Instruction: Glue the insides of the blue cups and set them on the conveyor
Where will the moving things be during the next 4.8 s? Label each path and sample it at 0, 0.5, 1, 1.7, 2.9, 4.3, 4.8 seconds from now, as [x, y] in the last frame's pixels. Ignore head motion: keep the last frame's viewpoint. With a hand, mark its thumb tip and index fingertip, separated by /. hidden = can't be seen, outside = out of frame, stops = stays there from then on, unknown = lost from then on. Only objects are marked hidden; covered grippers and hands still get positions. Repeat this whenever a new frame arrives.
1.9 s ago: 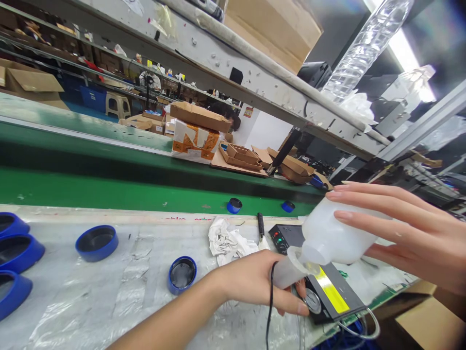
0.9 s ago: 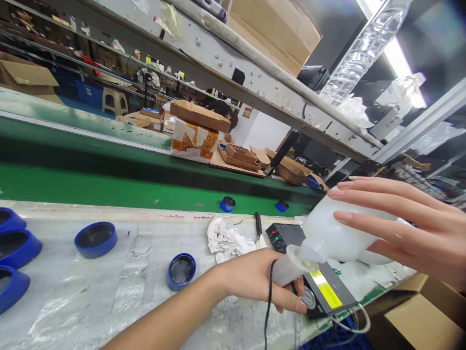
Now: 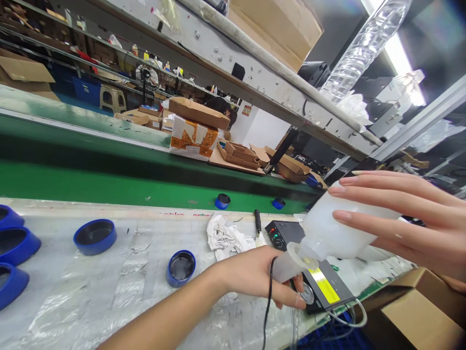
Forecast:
translucent white plastic glue bottle: [338, 225] [341, 225] [338, 226] [337, 230] [333, 236] stops
left hand: [330, 340]/[301, 296] [337, 347]/[301, 298] [334, 345]/[299, 297] [333, 346]/[302, 298] [336, 345]/[303, 298] [339, 345]/[302, 299] [332, 340]/[301, 296]
right hand: [368, 231]/[342, 215] [376, 228]/[344, 217] [366, 228]/[339, 215] [367, 232]/[335, 215] [347, 238]/[322, 215] [348, 233]/[326, 214] [347, 232]/[325, 213]

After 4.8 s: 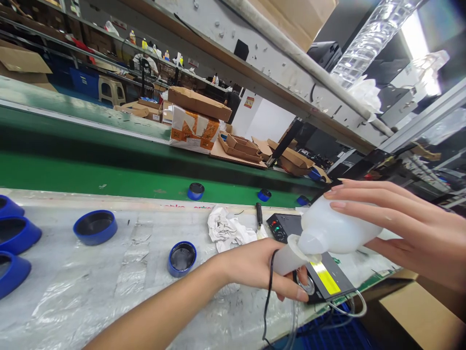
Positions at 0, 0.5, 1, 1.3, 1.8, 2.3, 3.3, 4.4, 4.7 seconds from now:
translucent dispensing syringe with black cable: [285, 260] [284, 258] [284, 256] [283, 253] [281, 250] [280, 247] [279, 244] [277, 239] [277, 237]
left hand: [335, 332]/[303, 287] [341, 331]/[304, 286] [327, 309]/[301, 275] [325, 304]/[299, 273] [332, 299]/[298, 266] [311, 283]/[295, 263] [304, 274]/[294, 259] [296, 263]/[288, 252] [293, 260]/[287, 249]
right hand: [354, 224]/[333, 203] [352, 226]/[332, 202] [349, 222]/[331, 202] [347, 221]/[333, 198] [347, 223]/[326, 199] [345, 221]/[327, 198] [346, 226]/[328, 196] [343, 228]/[330, 198] [339, 230]/[330, 198]

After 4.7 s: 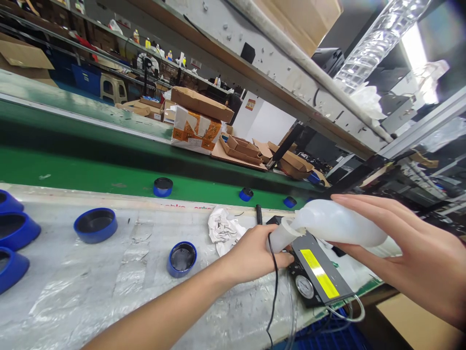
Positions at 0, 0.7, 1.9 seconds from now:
translucent white plastic glue bottle: [339, 223] [334, 234] [334, 245]
translucent dispensing syringe with black cable: [278, 239] [276, 235] [268, 231]
left hand: [295, 263]/[288, 251] [286, 254]/[284, 246] [266, 240]/[268, 234]
right hand: [341, 234]/[332, 201] [327, 246]/[329, 211] [322, 254]/[323, 216]

